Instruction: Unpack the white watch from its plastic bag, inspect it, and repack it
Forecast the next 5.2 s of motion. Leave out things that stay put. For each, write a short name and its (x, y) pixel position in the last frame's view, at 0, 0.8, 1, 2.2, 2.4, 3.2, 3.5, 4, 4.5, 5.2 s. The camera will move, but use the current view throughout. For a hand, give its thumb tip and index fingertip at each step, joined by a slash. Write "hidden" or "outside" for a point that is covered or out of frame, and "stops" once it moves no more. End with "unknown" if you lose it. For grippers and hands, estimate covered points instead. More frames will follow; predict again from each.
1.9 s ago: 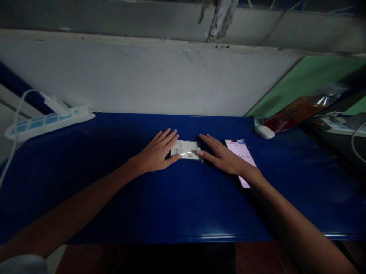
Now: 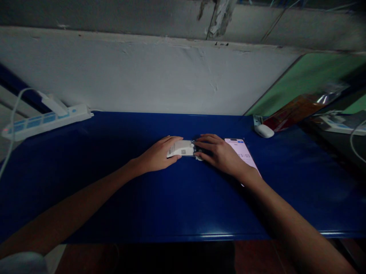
white wristwatch: hidden (195, 149) (194, 149) (222, 121) (198, 117) (185, 130) (185, 131) (185, 131) (184, 131) (187, 127)
clear plastic bag with white card: (182, 148) (182, 150) (182, 151) (181, 149) (173, 144) stops
left hand: (178, 156)/(184, 140) (177, 158)/(185, 144) (178, 158)/(185, 145) (184, 156)/(187, 139) (190, 150)/(194, 146) (190, 150)/(199, 159) (190, 149)/(199, 158) (191, 150)/(198, 159) (188, 149)/(194, 158) (189, 144)/(194, 149)
right hand: (196, 153)/(191, 145) (202, 154)/(195, 144) (196, 158)/(189, 145) (227, 102)/(220, 112) (192, 104)/(186, 101) (184, 115)/(167, 125) (185, 113)/(168, 124) (188, 113)/(167, 124) (186, 112)/(167, 123) (183, 110)/(180, 117)

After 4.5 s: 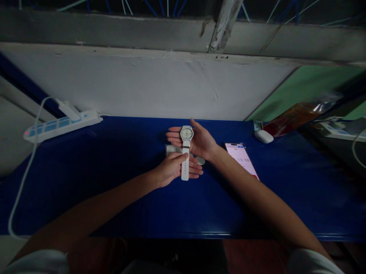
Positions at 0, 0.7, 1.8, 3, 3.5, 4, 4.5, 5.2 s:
white wristwatch: (186, 136) (190, 134) (187, 135) (184, 141) (185, 141) (190, 147) (188, 145) (183, 146)
left hand: (190, 153)/(196, 162) (191, 149)/(196, 153) (194, 158)/(200, 162) (190, 149)/(194, 151) (192, 151)/(198, 157) (198, 161)/(201, 167) (193, 157)/(198, 164) (184, 151)/(186, 149)
right hand: (189, 119)/(171, 129) (186, 118)/(183, 124) (190, 121)/(173, 128) (181, 126)/(177, 136) (180, 126)/(176, 137) (184, 124)/(174, 137) (198, 113)/(174, 125) (191, 146)/(182, 144)

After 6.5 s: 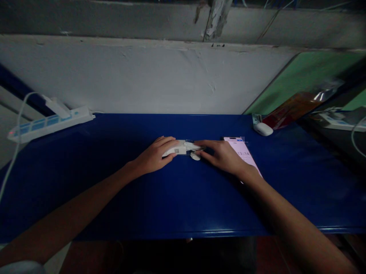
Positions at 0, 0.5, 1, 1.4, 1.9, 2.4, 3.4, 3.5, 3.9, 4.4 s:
right hand: (198, 153)/(192, 145) (200, 152)/(194, 149) (196, 156)/(186, 146) (192, 160)/(186, 147) (194, 159)/(192, 140) (197, 152)/(194, 142) (186, 175)/(186, 144) (185, 177)/(185, 145) (183, 177)/(182, 146) (196, 150)/(187, 142)

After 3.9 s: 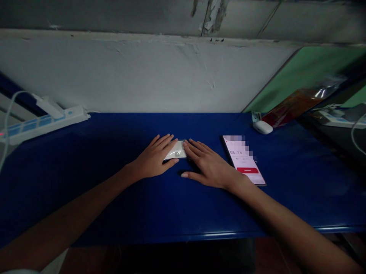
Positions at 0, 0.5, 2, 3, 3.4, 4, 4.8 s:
left hand: (176, 159)/(177, 141) (174, 158)/(183, 144) (179, 172)/(178, 138) (176, 169)/(177, 140) (175, 168)/(177, 139) (173, 161)/(174, 141) (170, 161)/(175, 140)
right hand: (181, 178)/(181, 145) (194, 149)/(185, 141) (191, 166)/(188, 138) (189, 168)/(187, 135) (191, 169)/(187, 136) (195, 153)/(195, 148) (193, 164)/(190, 137)

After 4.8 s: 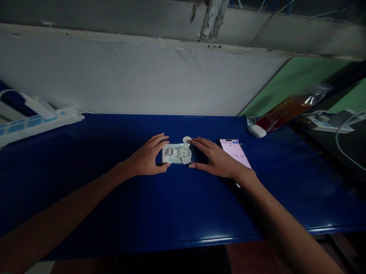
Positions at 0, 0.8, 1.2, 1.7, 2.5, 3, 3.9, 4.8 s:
left hand: (167, 164)/(172, 144) (169, 158)/(169, 131) (168, 162)/(173, 141) (170, 164)/(171, 141) (171, 164)/(173, 143) (170, 163)/(173, 143) (170, 161)/(174, 143) (164, 162)/(168, 148)
right hand: (191, 167)/(187, 141) (196, 152)/(189, 145) (193, 151)/(188, 140) (191, 166)/(189, 141) (181, 157)/(181, 144) (191, 152)/(179, 138) (189, 151)/(180, 143) (193, 155)/(187, 153)

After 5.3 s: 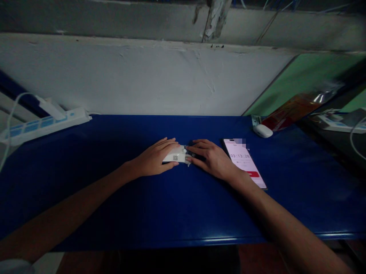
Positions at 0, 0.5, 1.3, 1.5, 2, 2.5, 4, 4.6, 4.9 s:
white wristwatch: hidden (188, 152) (194, 151) (203, 146) (228, 137) (198, 120) (179, 133) (181, 132) (180, 129)
clear plastic bag with white card: (177, 154) (177, 154) (177, 154) (178, 154) (179, 155) (179, 158) (163, 146) stops
left hand: (175, 163)/(181, 147) (176, 162)/(182, 146) (175, 162)/(181, 147) (176, 162)/(180, 146) (178, 166)/(181, 148) (187, 169)/(189, 149) (185, 151)/(191, 161) (182, 151)/(192, 162) (184, 148)/(191, 156)
right hand: (188, 159)/(184, 149) (192, 157)/(188, 150) (197, 153)/(190, 149) (204, 145)/(201, 144) (237, 119)/(222, 131) (189, 113)/(186, 107) (180, 119)/(161, 131) (183, 115)/(161, 126) (182, 117)/(165, 123)

